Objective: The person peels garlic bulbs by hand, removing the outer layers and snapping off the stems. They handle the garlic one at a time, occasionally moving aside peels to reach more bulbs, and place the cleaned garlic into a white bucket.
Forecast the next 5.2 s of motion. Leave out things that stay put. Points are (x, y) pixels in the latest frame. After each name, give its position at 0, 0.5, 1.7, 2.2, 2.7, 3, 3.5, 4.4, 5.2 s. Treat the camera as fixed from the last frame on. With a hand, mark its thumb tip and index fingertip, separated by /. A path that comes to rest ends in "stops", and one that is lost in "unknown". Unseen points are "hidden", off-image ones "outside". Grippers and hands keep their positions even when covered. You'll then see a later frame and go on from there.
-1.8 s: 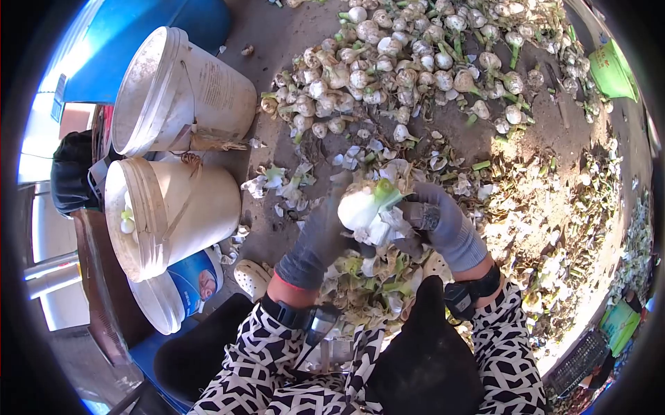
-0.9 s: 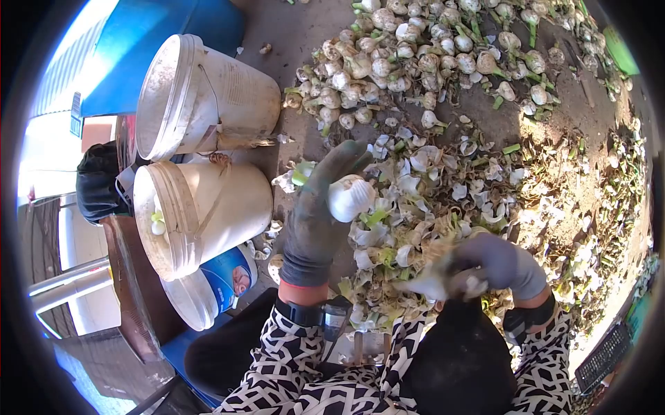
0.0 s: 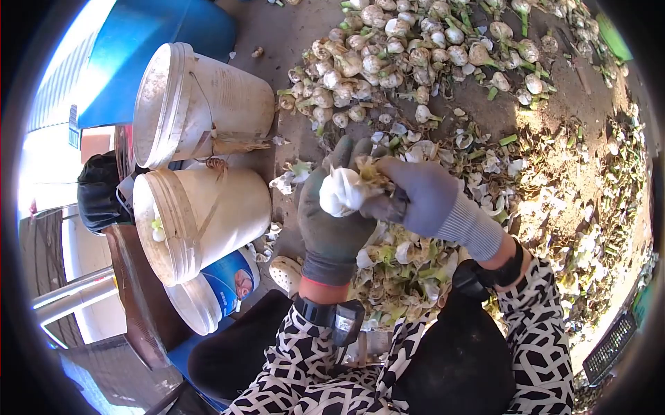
garlic bulb with green stem: (342, 193) (311, 180) hidden hidden hidden hidden hidden hidden hidden
garlic bulb with green stem: (423, 114) (423, 114) (411, 192) (392, 203) (390, 206) (349, 176) hidden hidden hidden
garlic bulb with green stem: (422, 94) (422, 94) (422, 94) (422, 94) (422, 94) (422, 94) (411, 103) (400, 176) (384, 175)
left hand: (316, 173)/(347, 140) (287, 176)/(306, 164) (435, 210)/(409, 176) (370, 155)/(392, 169) (365, 191)/(381, 180) (324, 165)/(347, 153) (265, 145)/(284, 130) (408, 196)/(391, 156) (387, 181)/(380, 137)
right hand: (369, 201)/(380, 186) (418, 223)/(430, 214) (430, 188)/(425, 188) (410, 223)/(394, 213) (438, 218)/(420, 216) (463, 290)/(446, 286) (412, 114)/(416, 91) (419, 168)/(415, 164) (407, 181)/(397, 175)

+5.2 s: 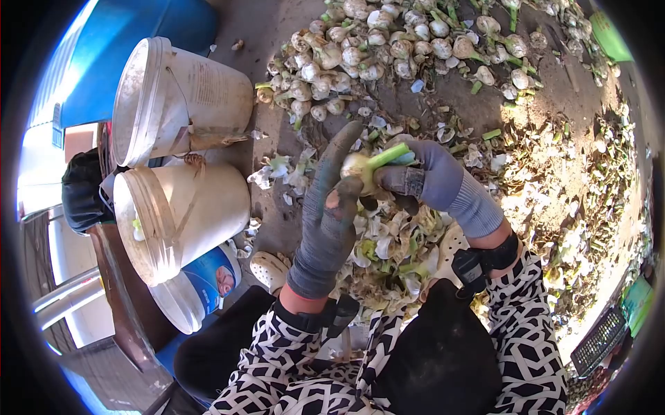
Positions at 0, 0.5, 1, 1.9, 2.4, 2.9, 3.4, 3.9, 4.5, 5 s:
garlic bulb with green stem: (359, 171) (370, 186) (359, 205) (369, 232) (117, 119) hidden hidden hidden hidden hidden
garlic bulb with green stem: (372, 70) (372, 70) (372, 70) (372, 70) (372, 70) (390, 82) (389, 149) (393, 199) (403, 213) (385, 206)
left hand: (359, 179)/(354, 131) (361, 174)/(356, 142) (324, 217)/(346, 171) (345, 241)/(377, 185) (122, 150)/(146, 104) (357, 144)/(348, 121) (408, 175)/(386, 133) (399, 214)/(393, 165) (368, 202)/(395, 176) (361, 180)/(386, 163)
right hand: (382, 178)/(372, 171) (385, 199)/(375, 202) (427, 168)/(407, 151) (401, 211)/(401, 201) (429, 192)/(425, 187) (412, 78)/(413, 75) (413, 142)/(411, 142) (422, 211)/(409, 190) (432, 199)/(421, 194) (400, 224)/(414, 215)

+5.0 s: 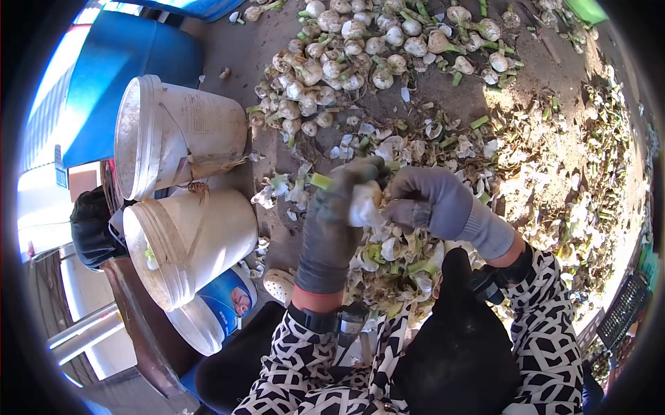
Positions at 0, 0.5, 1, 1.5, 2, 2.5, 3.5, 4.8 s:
garlic bulb with green stem: (364, 203) (342, 188) (286, 205) hidden hidden hidden hidden hidden
garlic bulb with green stem: (382, 78) (382, 78) (382, 78) (380, 80) (369, 150) (364, 186) (296, 186) hidden
garlic bulb with green stem: (397, 64) (397, 64) (397, 64) hidden hidden hidden hidden (369, 207)
left hand: (344, 184)/(368, 165) (327, 177)/(335, 153) (263, 188)/(289, 154) (219, 204)/(239, 170) (377, 162)/(349, 125) (355, 193)/(363, 169) (270, 177)/(298, 144) (379, 213)/(367, 180)
right hand: (390, 220)/(403, 210) (381, 206)/(401, 199) (383, 212)/(387, 204) (382, 77)/(385, 65) (377, 134)/(377, 130) (396, 185)/(381, 173) (418, 295)/(409, 290) (381, 196)/(362, 191)

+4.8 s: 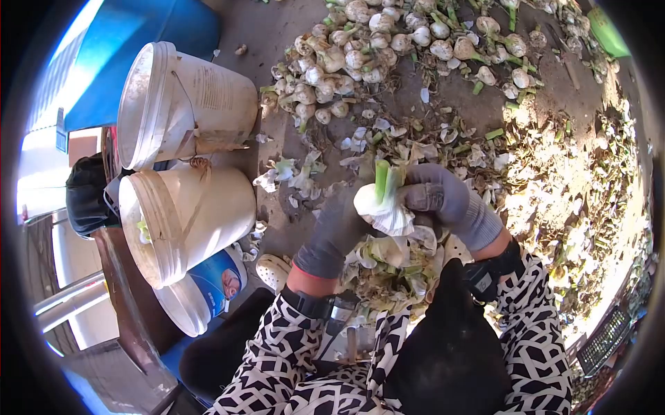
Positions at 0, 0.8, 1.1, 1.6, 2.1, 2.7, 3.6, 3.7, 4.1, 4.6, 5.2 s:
garlic bulb with green stem: (376, 203) (330, 196) (351, 201) (354, 214) (304, 185) hidden hidden hidden hidden hidden hidden
garlic bulb with green stem: (485, 76) (485, 76) (485, 76) (485, 76) (485, 76) (480, 73) (393, 138) (383, 147) (380, 172) (373, 194) (345, 193)
left hand: (391, 211)/(384, 177) (300, 173)/(332, 150) (326, 185)/(355, 155) (339, 193)/(360, 176) (279, 159)/(316, 130) (366, 128)/(363, 109) (398, 160)/(395, 127) (399, 172)/(386, 133) (379, 164)/(377, 150) (344, 165)/(389, 156) (303, 166)/(365, 124)
right hand: (401, 196)/(380, 188) (428, 213)/(421, 209) (384, 233)/(404, 220) (383, 217)/(391, 225) (376, 224)/(375, 215) (477, 82)/(481, 70) (421, 139)/(423, 145) (418, 145)/(415, 149) (394, 183)/(382, 184) (466, 196)/(436, 193) (401, 223)/(409, 211)

